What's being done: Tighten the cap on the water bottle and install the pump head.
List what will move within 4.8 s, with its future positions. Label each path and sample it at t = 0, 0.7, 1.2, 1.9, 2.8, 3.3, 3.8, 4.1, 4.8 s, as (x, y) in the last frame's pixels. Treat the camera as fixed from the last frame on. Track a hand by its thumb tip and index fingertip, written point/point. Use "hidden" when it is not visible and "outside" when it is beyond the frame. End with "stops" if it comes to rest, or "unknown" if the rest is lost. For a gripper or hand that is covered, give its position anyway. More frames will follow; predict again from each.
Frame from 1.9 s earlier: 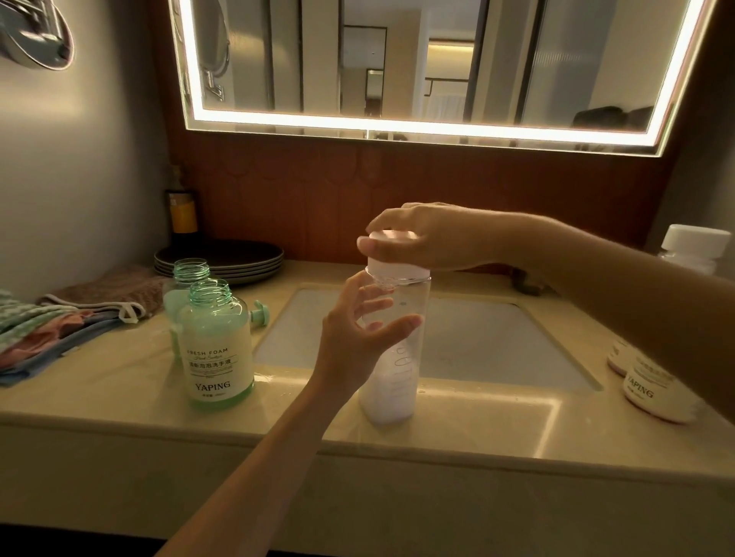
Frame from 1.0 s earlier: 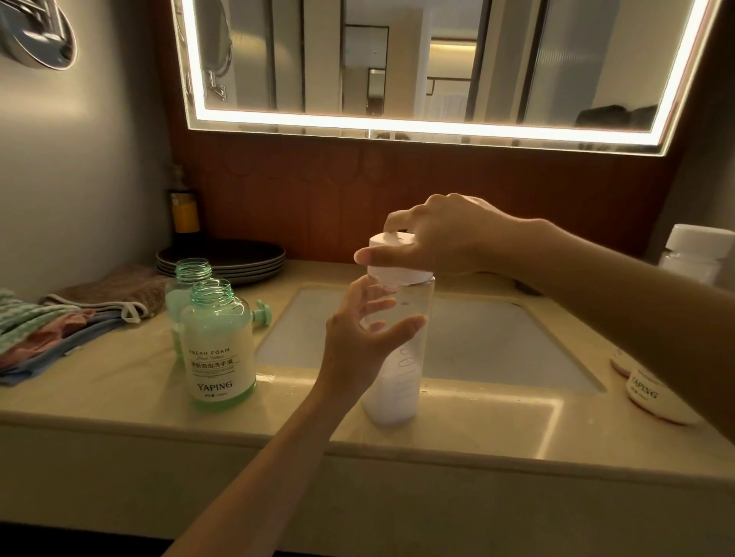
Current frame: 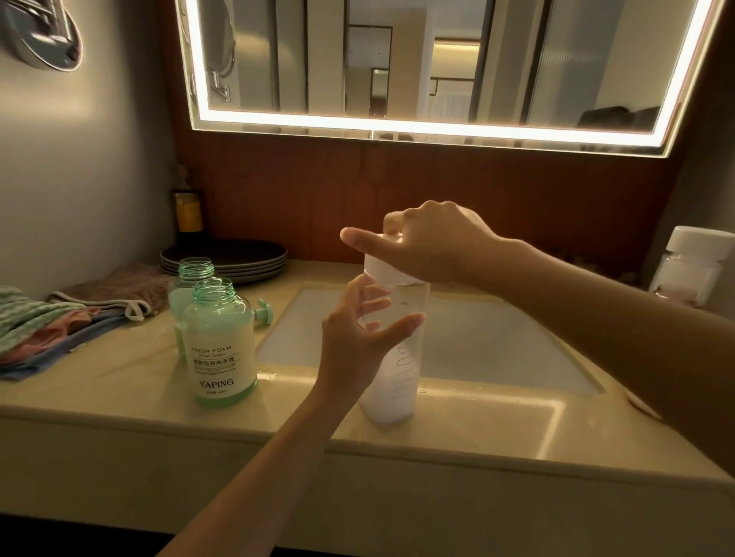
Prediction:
tall clear water bottle: (394, 347) (126, 358) (113, 311) (122, 309) stops
white water bottle cap: (393, 262) (97, 249) (94, 231) (106, 229) stops
green and white pump head: (263, 312) hidden hidden (272, 305) (265, 295) (292, 224) (291, 202) (230, 236) (190, 260)
left hand: (422, 311)/(384, 272) (141, 316)/(120, 286) (134, 277)/(94, 259) (245, 340)/(191, 291) (232, 339)/(185, 305) stops
right hand: (347, 230)/(386, 242) (268, 288)/(278, 314) (263, 300)/(280, 304) (273, 297)/(283, 313) (278, 286)/(279, 295) (315, 206)/(315, 213) (310, 169)/(308, 177) (230, 212)/(237, 211) (169, 264)/(186, 251)

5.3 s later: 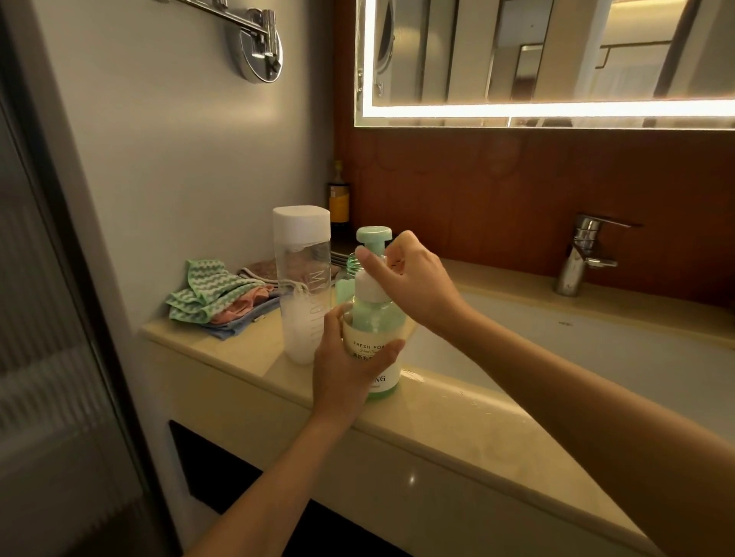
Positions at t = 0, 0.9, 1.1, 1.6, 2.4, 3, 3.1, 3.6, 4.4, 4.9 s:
green soap bottle: (374, 341) (375, 342) (376, 342) (376, 343) (376, 343) (377, 343) (378, 343) (386, 348) (398, 350) (402, 351)
green and white pump head: (373, 261) (378, 263) (380, 262) (381, 262) (375, 261) (376, 261) (382, 261) (389, 265) (403, 269) (408, 269)
left hand: (403, 342)/(357, 301) (401, 343)/(359, 303) (401, 341)/(359, 303) (402, 344)/(362, 304) (404, 343)/(361, 304) (404, 343)/(362, 304) (403, 343)/(363, 304) (388, 348)/(366, 308) (423, 359)/(377, 316) (428, 364)/(395, 321)
right hand: (355, 248)/(378, 254) (368, 275)/(369, 275) (350, 275)/(370, 258) (357, 275)/(382, 265) (358, 270)/(362, 269) (362, 265)/(357, 265) (366, 263)/(361, 275) (369, 268)/(374, 286) (387, 269)/(383, 285) (391, 270)/(385, 283)

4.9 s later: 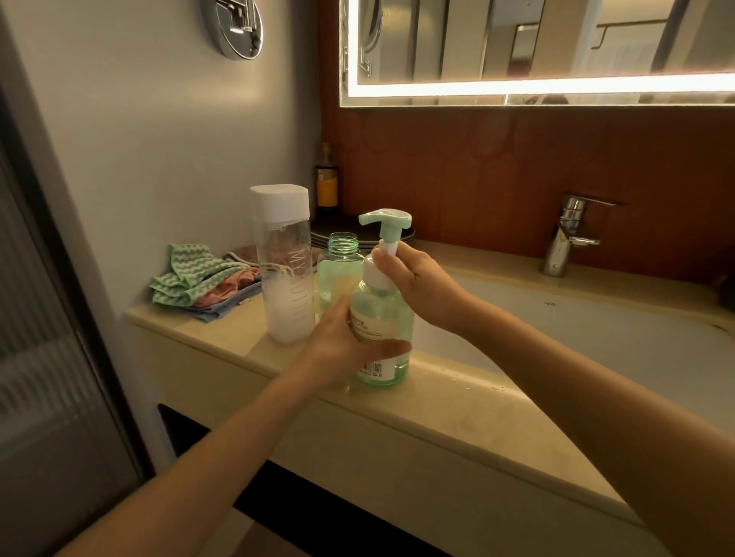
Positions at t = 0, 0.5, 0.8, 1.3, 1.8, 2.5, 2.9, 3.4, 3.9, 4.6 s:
green soap bottle: (382, 328) (383, 325) (381, 325) (380, 324) (376, 321) (375, 319) (366, 315) (418, 250) (388, 253) (390, 259)
green and white pump head: (387, 246) (386, 245) (383, 246) (383, 245) (380, 244) (381, 244) (375, 246) (431, 194) (398, 211) (396, 208)
green soap bottle: (340, 277) (340, 277) (340, 277) (340, 277) (340, 277) (340, 277) (340, 277) (343, 283) (329, 283) (327, 286)
left hand: (408, 340)/(376, 300) (396, 338)/(379, 298) (400, 337)/(368, 295) (395, 332)/(363, 295) (388, 336)/(366, 297) (392, 340)/(369, 297) (343, 316)/(329, 307) (366, 309)/(321, 263) (351, 307)/(309, 269) (349, 308)/(307, 274)
right hand: (369, 247)/(364, 261) (368, 248)/(365, 257) (368, 247)/(364, 259) (369, 244)/(367, 259) (365, 244)/(364, 261) (365, 240)/(366, 260) (358, 321)/(374, 267) (408, 255)/(436, 223) (375, 258)/(406, 236) (351, 287)/(351, 286)

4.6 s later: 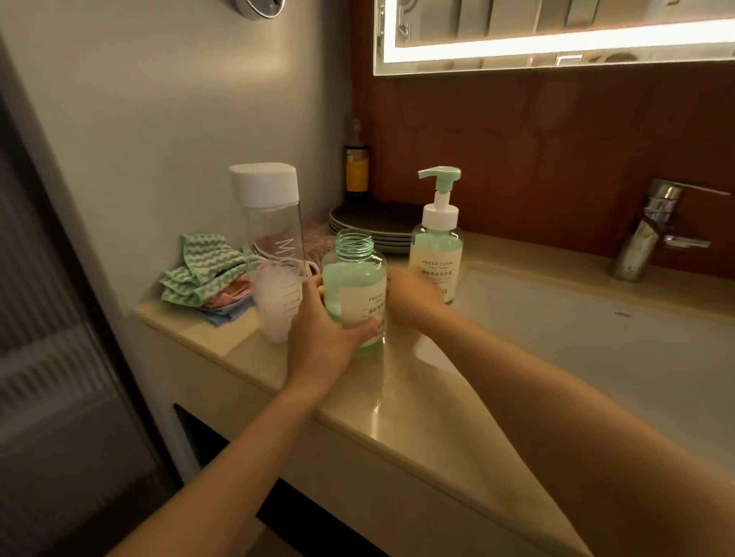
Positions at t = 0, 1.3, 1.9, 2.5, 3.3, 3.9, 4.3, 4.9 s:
green soap bottle: (355, 294) (382, 307) (384, 310) (386, 309) (391, 314) stops
green and white pump head: hidden (519, 126) (398, 198) (389, 226) (398, 227) stops
left hand: (381, 319)/(331, 274) (405, 330)/(363, 279) (407, 332)/(366, 281) (408, 332)/(366, 280) (411, 340)/(375, 287) (411, 339)/(381, 291) stops
right hand: (382, 288)/(383, 286) (487, 133)/(526, 97) (383, 230)/(379, 200) (376, 249)/(377, 232) (357, 246)/(372, 233) (401, 222)/(402, 221) (377, 230)/(402, 231) (389, 228)/(408, 226)

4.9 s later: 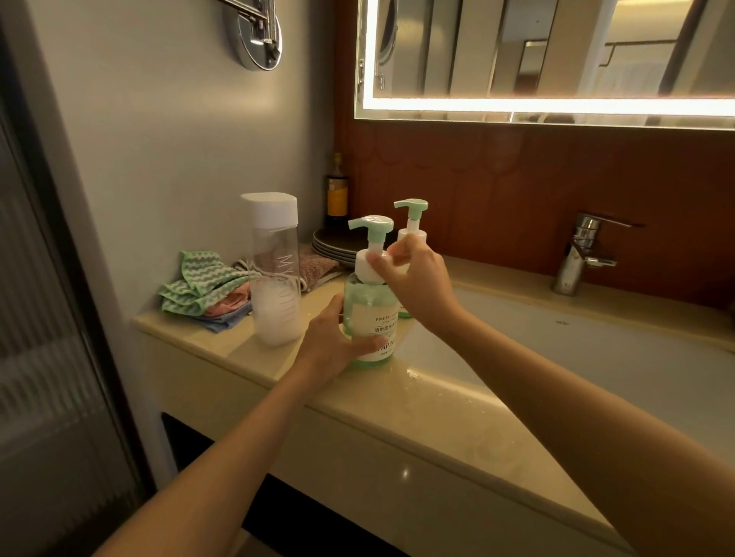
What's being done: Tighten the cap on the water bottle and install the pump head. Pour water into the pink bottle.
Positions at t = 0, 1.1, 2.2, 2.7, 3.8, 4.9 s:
green soap bottle: (371, 317) (371, 317) (369, 316) (345, 303) hidden hidden
green and white pump head: (374, 249) (375, 249) (373, 250) (347, 241) hidden hidden
left hand: (385, 337)/(362, 297) (386, 336)/(364, 300) (385, 335)/(359, 299) (368, 319)/(329, 287) outside outside
right hand: (369, 247)/(385, 246) (356, 256)/(372, 245) (348, 260)/(370, 247) (356, 253)/(372, 239) outside outside

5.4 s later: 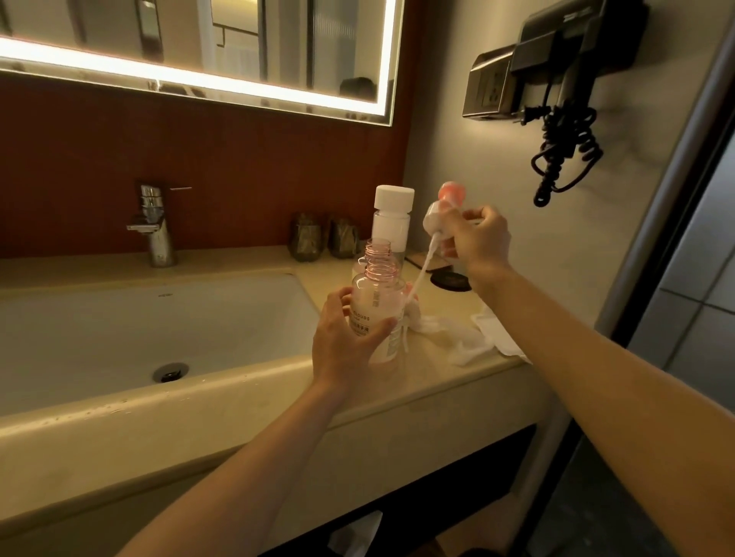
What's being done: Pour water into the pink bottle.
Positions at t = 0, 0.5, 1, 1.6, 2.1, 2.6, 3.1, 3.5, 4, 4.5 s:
pink and white pump head: (443, 211) (434, 182) (381, 235) (382, 247) stops
right hand: (443, 197)/(457, 214) (424, 190)/(448, 189) (376, 247)/(399, 229) (373, 248)/(379, 236) (362, 252)/(373, 236) (367, 252)/(375, 240) (369, 252)/(387, 243) (358, 263)/(390, 249) (377, 260)/(384, 245) (373, 267)/(383, 240)

